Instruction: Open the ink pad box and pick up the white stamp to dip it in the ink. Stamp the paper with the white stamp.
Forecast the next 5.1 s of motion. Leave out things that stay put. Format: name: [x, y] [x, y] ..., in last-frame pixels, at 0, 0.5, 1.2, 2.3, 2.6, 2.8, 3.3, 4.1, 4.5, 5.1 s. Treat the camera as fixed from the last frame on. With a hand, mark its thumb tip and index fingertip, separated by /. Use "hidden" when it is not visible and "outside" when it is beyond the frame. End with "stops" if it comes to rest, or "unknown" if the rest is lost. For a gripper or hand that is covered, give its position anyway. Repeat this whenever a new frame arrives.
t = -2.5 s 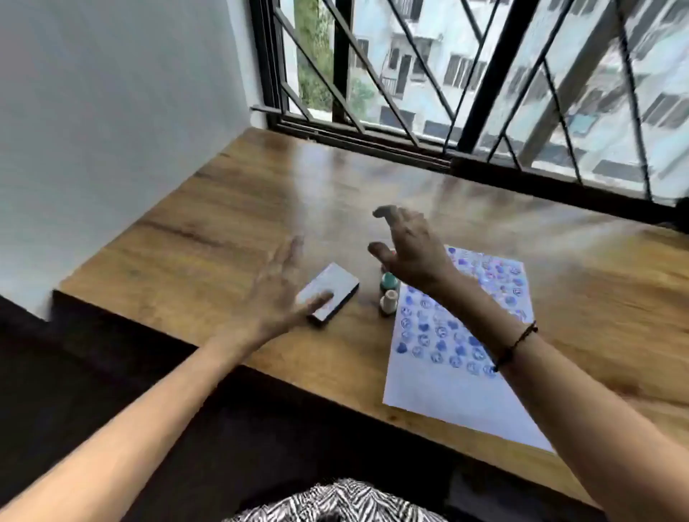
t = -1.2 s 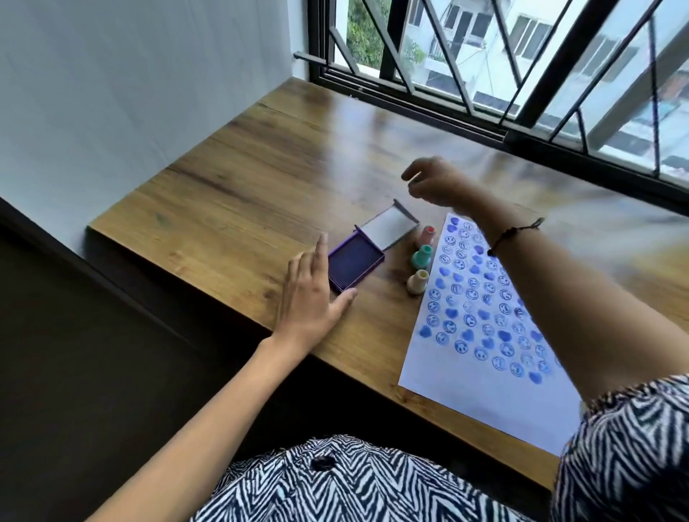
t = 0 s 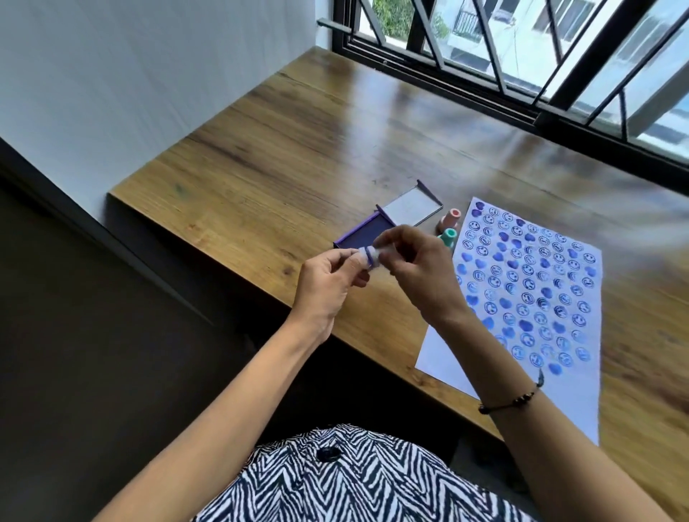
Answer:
white stamp: [377, 256] hidden hidden hidden hidden hidden hidden [601, 381] [583, 377] [578, 374]
white stamp cap: [363, 258] [344, 247] [335, 248] [336, 246] [338, 247] [338, 247] [338, 248] [555, 407] [555, 404] [552, 400]
left hand: [365, 255]/[370, 255] [351, 248]/[350, 244] [338, 248]/[340, 245] [336, 248]/[341, 245] [343, 245]/[343, 243] [344, 246]/[344, 243] [341, 246]/[341, 245] [564, 411]/[551, 392] [560, 407]/[549, 391] [557, 403]/[549, 389]
right hand: [381, 248]/[375, 246] [389, 220]/[380, 219] [362, 229]/[356, 227] [373, 232]/[365, 227] [384, 220]/[375, 218] [388, 216]/[378, 213] [378, 235]/[367, 231] [592, 378]/[594, 367] [590, 377]/[586, 365] [594, 381]/[582, 369]

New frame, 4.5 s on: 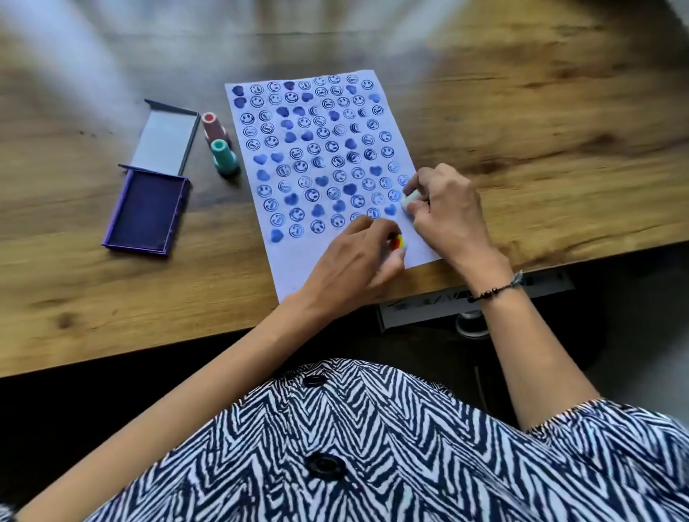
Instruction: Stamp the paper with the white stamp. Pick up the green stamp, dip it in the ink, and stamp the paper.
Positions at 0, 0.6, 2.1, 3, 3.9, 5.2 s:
white stamp: [412, 200] [408, 200] [337, 206] [225, 240] stops
white stamp cap: [399, 242] [395, 241] [320, 211] hidden hidden hidden
green stamp: [224, 157] [224, 157] [224, 157] [171, 185] [140, 209] [130, 215]
green stamp cap: hidden hidden hidden [157, 198] [109, 250] [99, 259]
left hand: [401, 244]/[393, 234] [397, 243]/[391, 232] [325, 213]/[335, 209] [149, 225]/[145, 208] [115, 249]/[125, 255] [106, 256]/[126, 256]
right hand: [415, 197]/[408, 189] [419, 198]/[407, 194] [323, 206]/[327, 199] [167, 189]/[153, 185] [139, 200]/[129, 200] [130, 213]/[119, 215]

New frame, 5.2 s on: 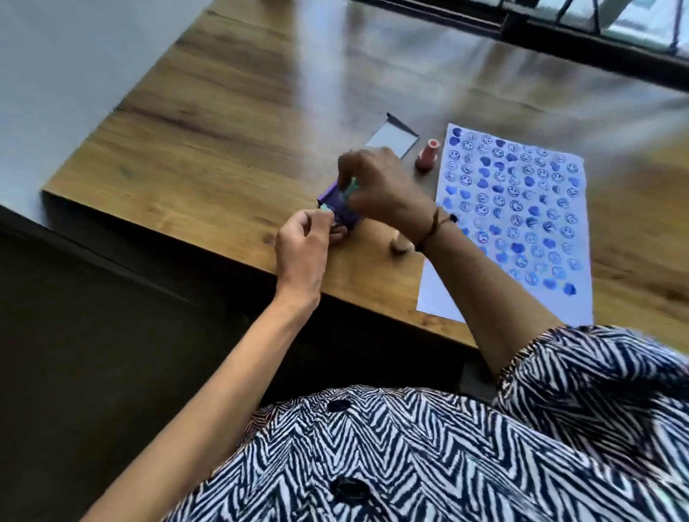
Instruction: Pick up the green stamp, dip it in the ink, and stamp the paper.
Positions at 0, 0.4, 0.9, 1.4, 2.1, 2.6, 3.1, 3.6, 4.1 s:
green stamp: [350, 188] [459, 255] [445, 268] [428, 270] [479, 281] [440, 297] [437, 234] [435, 177] [464, 269]
green stamp cap: [325, 209] [442, 306] [431, 320] [419, 321] [426, 306] [421, 289] [340, 228] [417, 287] [442, 326]
left hand: [331, 209]/[341, 215] [448, 315]/[435, 299] [438, 325]/[419, 307] [427, 320]/[412, 305] [430, 314]/[425, 300] [422, 300]/[429, 284] [339, 224]/[351, 227] [416, 296]/[418, 279] [441, 331]/[427, 317]
right hand: [354, 187]/[344, 186] [446, 260]/[445, 248] [442, 266]/[442, 255] [442, 261]/[436, 257] [469, 279]/[477, 269] [432, 296]/[437, 286] [360, 176]/[351, 178] [423, 182]/[424, 169] [467, 266]/[466, 257]

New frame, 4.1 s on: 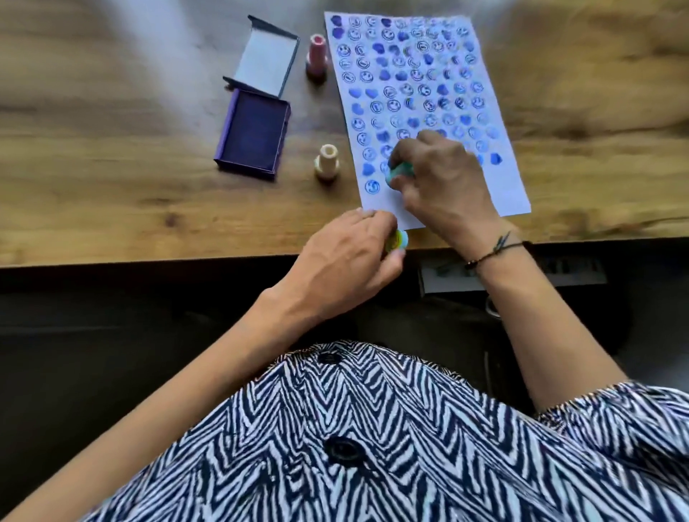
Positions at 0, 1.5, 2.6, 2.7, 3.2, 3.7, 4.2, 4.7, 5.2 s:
green stamp: [399, 173] [447, 146] [235, 114] [238, 136] [250, 123] [262, 91] [423, 165] [413, 178] [410, 181]
green stamp cap: [398, 239] [393, 239] [222, 180] [218, 181] [224, 172] [265, 162] [401, 213] stops
left hand: [399, 245]/[381, 237] [402, 241]/[379, 227] [216, 173]/[231, 172] [207, 176]/[224, 174] [214, 163]/[228, 164] [265, 151]/[278, 158] [414, 217]/[397, 208] [407, 216]/[388, 210] [407, 215]/[387, 213]
right hand: [400, 170]/[396, 161] [434, 147]/[438, 134] [239, 112]/[231, 114] [238, 129]/[230, 126] [261, 100]/[273, 111] [261, 96]/[251, 92] [419, 173]/[418, 160] [418, 171]/[418, 157] [425, 179]/[418, 171]

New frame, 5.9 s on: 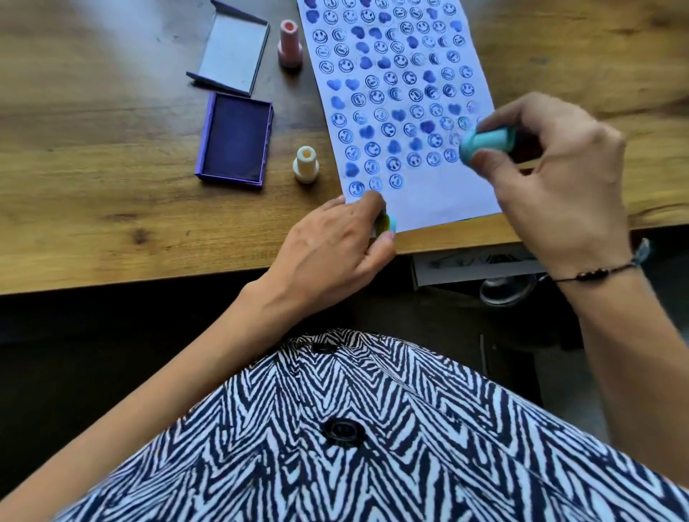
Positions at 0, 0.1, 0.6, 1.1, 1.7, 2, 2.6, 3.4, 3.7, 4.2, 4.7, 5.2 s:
green stamp: [487, 143] [463, 168] [431, 188] [210, 126] [215, 148] [225, 143] [223, 112] [221, 113] [213, 125] [391, 106] [429, 172] [415, 175]
green stamp cap: [385, 223] [385, 212] [336, 208] [213, 201] [179, 214] [190, 211] [190, 191] [185, 186] [200, 187] [386, 205] [416, 230] [415, 226]
left hand: [397, 225]/[379, 211] [393, 216]/[381, 201] [350, 214]/[348, 210] [200, 196]/[223, 187] [167, 208]/[189, 208] [178, 205]/[197, 205] [178, 184]/[199, 182] [173, 179]/[195, 173] [189, 176]/[210, 174] [391, 218]/[386, 205] [431, 224]/[411, 209] [429, 224]/[408, 208]
right hand: [472, 149]/[479, 129] [451, 171]/[453, 154] [421, 180]/[410, 165] [224, 129]/[212, 121] [230, 139]/[219, 137] [229, 121]/[220, 124] [225, 102]/[222, 107] [236, 108]/[215, 105] [231, 121]/[222, 124] [382, 120]/[379, 94] [436, 165]/[427, 157] [430, 168]/[418, 161]

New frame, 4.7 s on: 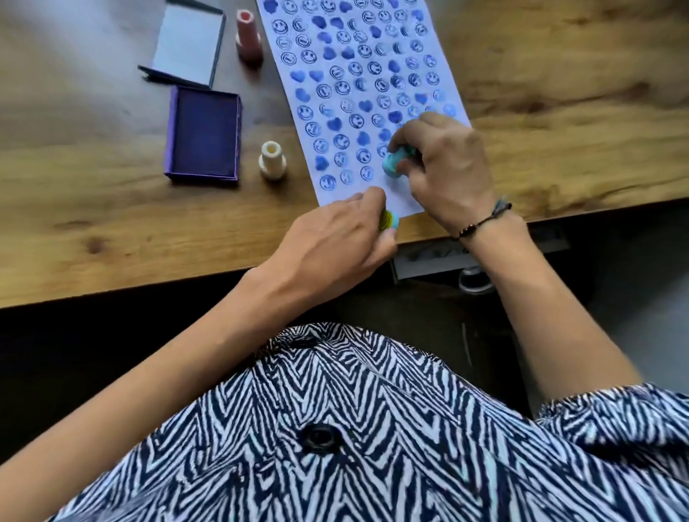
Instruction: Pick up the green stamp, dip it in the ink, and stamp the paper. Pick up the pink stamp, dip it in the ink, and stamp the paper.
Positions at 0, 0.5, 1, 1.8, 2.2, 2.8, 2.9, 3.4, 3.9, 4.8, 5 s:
green stamp: [398, 161] [386, 167] [387, 167] [453, 177] [401, 200] [293, 177] [298, 180] [290, 195] stops
green stamp cap: [389, 221] [387, 216] [386, 214] [387, 210] [376, 203] [278, 186] [288, 187] hidden hidden hidden hidden
pink stamp: [249, 37] [249, 37] [249, 37] [249, 37] [249, 37] [249, 37] [249, 37] [246, 49] [171, 136] [173, 91] [173, 83]
pink stamp cap: hidden hidden hidden hidden hidden hidden hidden hidden [156, 145] [169, 166] [181, 177]
left hand: [402, 214]/[383, 199] [400, 213]/[380, 199] [399, 210]/[380, 196] [396, 209]/[380, 190] [381, 214]/[385, 199] [277, 194]/[273, 177] [263, 198]/[255, 178] [224, 189]/[222, 170] [164, 153]/[145, 120] [181, 172]/[181, 161] [195, 181]/[190, 171]
right hand: [405, 154]/[396, 147] [400, 158]/[388, 152] [399, 160]/[384, 156] [441, 180]/[441, 166] [390, 204]/[397, 189] [289, 178]/[284, 168] [290, 181]/[288, 159] [244, 28]/[237, 14] [161, 119]/[169, 138] [179, 96]/[174, 103] [164, 66]/[155, 70]

